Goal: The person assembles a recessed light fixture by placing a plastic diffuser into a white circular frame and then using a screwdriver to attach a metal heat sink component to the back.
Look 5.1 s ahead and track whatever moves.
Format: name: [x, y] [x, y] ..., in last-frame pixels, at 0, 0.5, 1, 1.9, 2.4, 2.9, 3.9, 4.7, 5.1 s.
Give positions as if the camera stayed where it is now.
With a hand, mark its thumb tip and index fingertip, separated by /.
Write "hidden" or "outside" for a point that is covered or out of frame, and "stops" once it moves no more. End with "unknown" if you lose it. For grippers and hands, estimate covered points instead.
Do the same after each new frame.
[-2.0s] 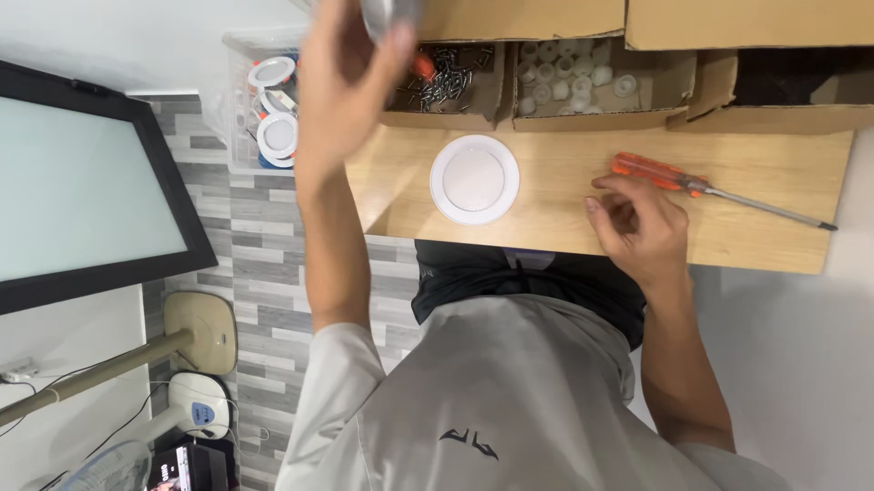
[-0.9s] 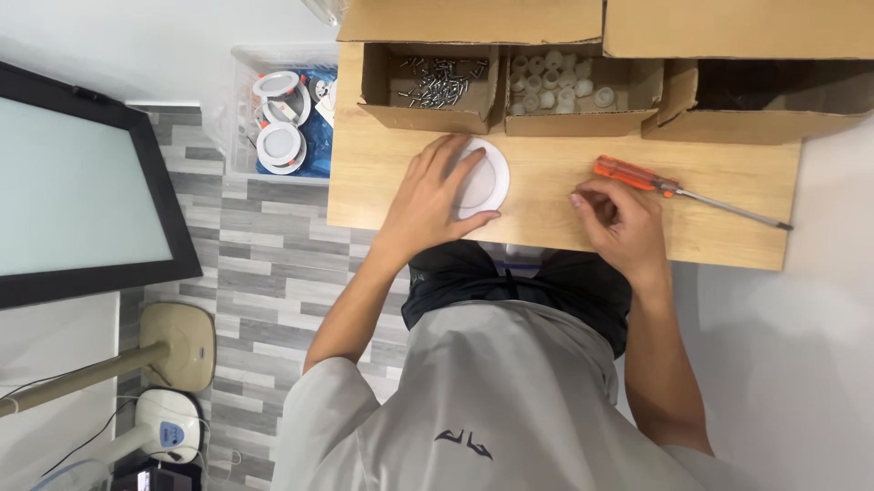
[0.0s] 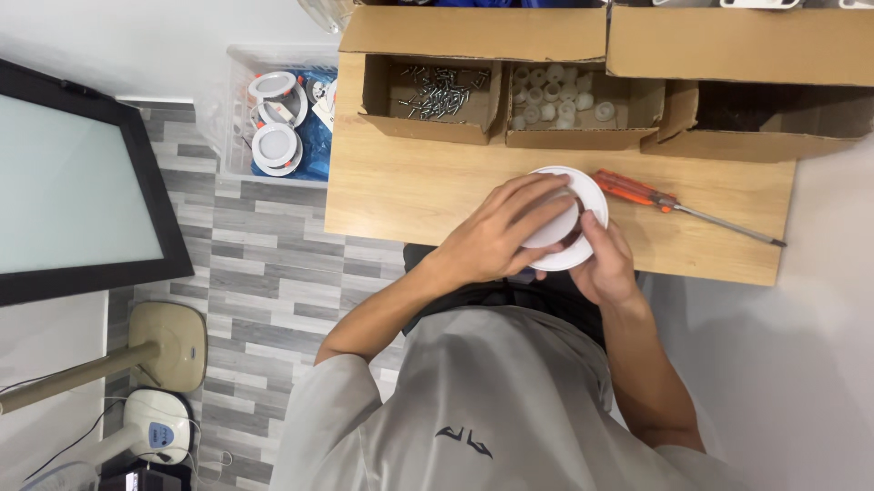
white circular frame ring: [561, 218] [569, 220] [573, 219] [571, 218] [554, 204] [552, 219] [552, 228] [562, 212] [613, 172]
white plastic diffuser disc: [549, 220] [537, 188] [573, 144] [554, 105] stops
left hand: [564, 246]/[577, 199] [532, 194]/[544, 172] [549, 151]/[565, 139] [547, 203]/[556, 165] [520, 220]/[525, 159] [526, 219]/[536, 210] [523, 249]/[526, 213] [431, 371]/[440, 368] [417, 363]/[433, 370]
right hand: [587, 222]/[557, 207] [606, 206]/[571, 220] [610, 205]/[575, 219] [608, 207]/[571, 221] [578, 226]/[562, 214] [574, 223]/[579, 200] [578, 229]/[586, 207] [592, 231]/[603, 212] [645, 205]/[667, 174]

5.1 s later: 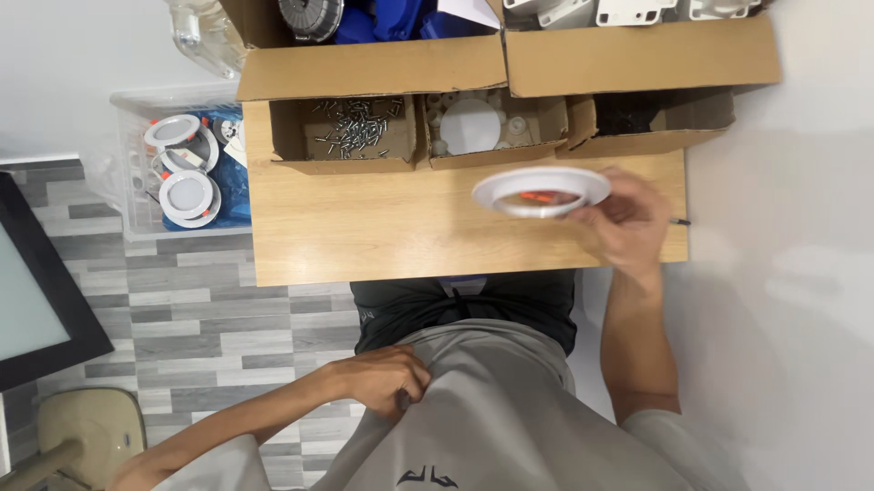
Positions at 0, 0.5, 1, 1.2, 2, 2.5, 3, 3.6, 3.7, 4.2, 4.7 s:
white circular frame with diffuser: [186, 194] [186, 194] [186, 194] [186, 194] [177, 197] [197, 190] [125, 223] [314, 338] [375, 327] [487, 259] [501, 222]
left hand: [388, 404]/[405, 407] [423, 400]/[425, 402] [406, 368]/[415, 354] [361, 343]/[370, 334] [201, 189]/[171, 186] [223, 190]/[179, 181] [148, 220]/[102, 206] [361, 388]/[309, 298] [422, 380]/[386, 301] [518, 310]/[502, 256] [526, 270]/[506, 205]
right hand: [575, 217]/[588, 187] outside/[680, 11] outside [554, 48]/[547, 26] [408, 248]/[403, 244] [409, 235]/[404, 236] [412, 249]/[411, 248] [430, 308]/[414, 277] [456, 303]/[429, 254] [505, 261]/[483, 225] [524, 214]/[508, 201]

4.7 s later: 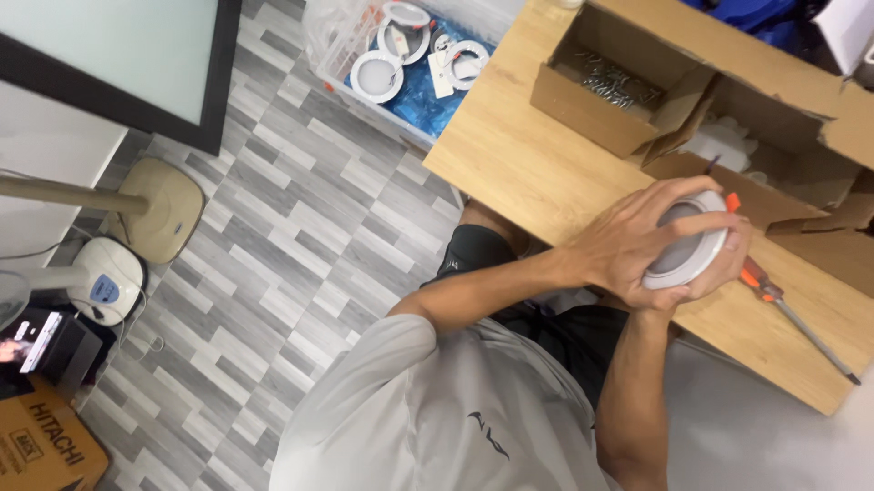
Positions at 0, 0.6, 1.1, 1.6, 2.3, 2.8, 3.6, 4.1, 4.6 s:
white circular frame with diffuser: [686, 240] [664, 218] [586, 197] [563, 185] stops
grey metal heat sink with orange clips: hidden [690, 225] [652, 232] [659, 251] [653, 279] [659, 266] [647, 255] stops
orange-handled screwdriver: [772, 295] [772, 295] [772, 295] [772, 295] [772, 295] [772, 295] [851, 394] [792, 341] [785, 335]
left hand: [691, 292]/[731, 219] [663, 243]/[694, 166] [566, 202]/[603, 140] [514, 156]/[518, 120] [649, 328]/[675, 229] [660, 304]/[669, 230] [651, 283]/[657, 223] [651, 289]/[654, 223] [651, 293]/[655, 223]
right hand: [722, 244]/[703, 228] [719, 227]/[697, 209] [684, 222]/[667, 204] [701, 247]/[671, 221] [714, 271]/[684, 263] [733, 272]/[772, 259] outside [850, 358]/outside [834, 353]/outside

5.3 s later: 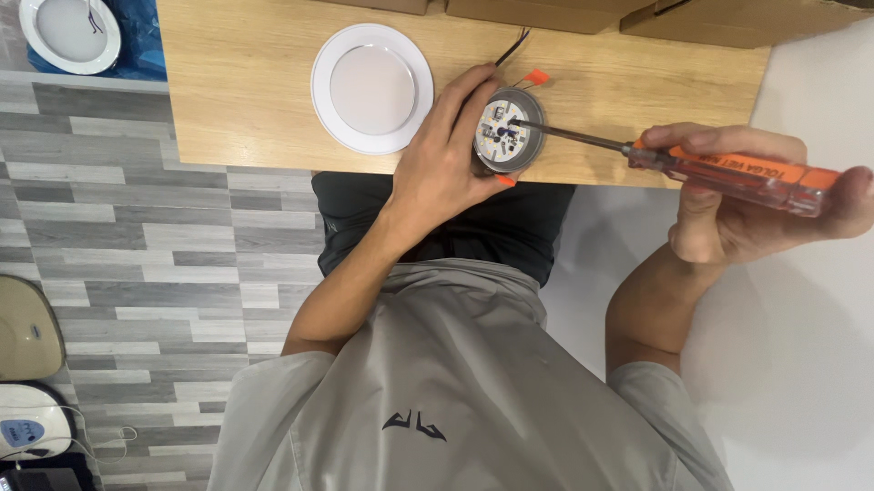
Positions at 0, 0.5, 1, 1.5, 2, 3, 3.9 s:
orange-handled screwdriver: [662, 158] [618, 211] [605, 217] [661, 149] [644, 134] [646, 129] [651, 159]
right hand: [710, 175]/[857, 187] [683, 274]/[681, 265] [689, 296]/[641, 255] [699, 161]/[853, 158] [664, 129]/[794, 107] [644, 121]/[813, 84] [678, 159]/[838, 153]

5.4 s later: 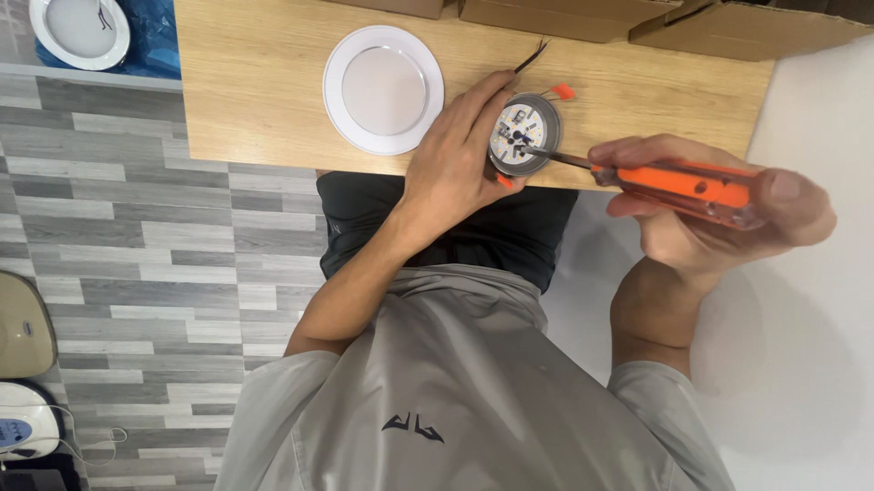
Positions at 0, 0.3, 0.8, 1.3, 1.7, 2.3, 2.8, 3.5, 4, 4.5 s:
grey metal heat sink with orange clips: [523, 135] [524, 134] [524, 134] [525, 133] [525, 133] [525, 132] [525, 139] [536, 213] [528, 239] [527, 265]
orange-handled screwdriver: [628, 176] [630, 188] [649, 156] [651, 149] [677, 133] [686, 131] [722, 131] [604, 195] [609, 221] [593, 253]
left hand: [519, 164]/[511, 91] [518, 170]/[511, 93] [521, 169]/[512, 93] [523, 165]/[512, 91] [521, 171]/[511, 92] [524, 167]/[513, 90] [523, 173]/[520, 95] [533, 286]/[536, 171] [498, 283]/[516, 199] [473, 308]/[517, 228]
right hand: [759, 182]/[629, 203] [719, 223]/[634, 194] [689, 160]/[753, 153] [674, 156]/[845, 141] [703, 142]/[873, 123] [718, 129]/outside [749, 107]/[789, 51] [578, 181]/[564, 166] [587, 209]/[566, 193] [608, 224]/[573, 215]

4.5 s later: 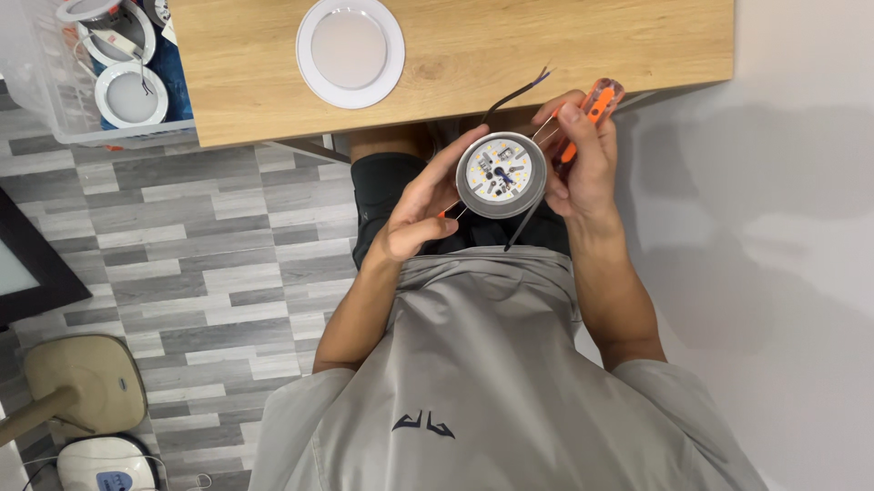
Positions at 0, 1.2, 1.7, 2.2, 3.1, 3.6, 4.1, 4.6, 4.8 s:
grey metal heat sink with orange clips: [500, 173] [492, 196] [488, 191] [479, 198] outside hidden hidden hidden hidden
orange-handled screwdriver: [568, 150] [587, 179] [562, 175] [554, 243] outside hidden hidden outside outside
left hand: [454, 225]/[476, 131] [459, 233]/[478, 159] [448, 225]/[467, 149] [462, 223]/[481, 211] unknown
right hand: [572, 112]/[540, 118] [554, 165]/[541, 150] [556, 148]/[538, 148] [535, 200]/[524, 185] outside unknown

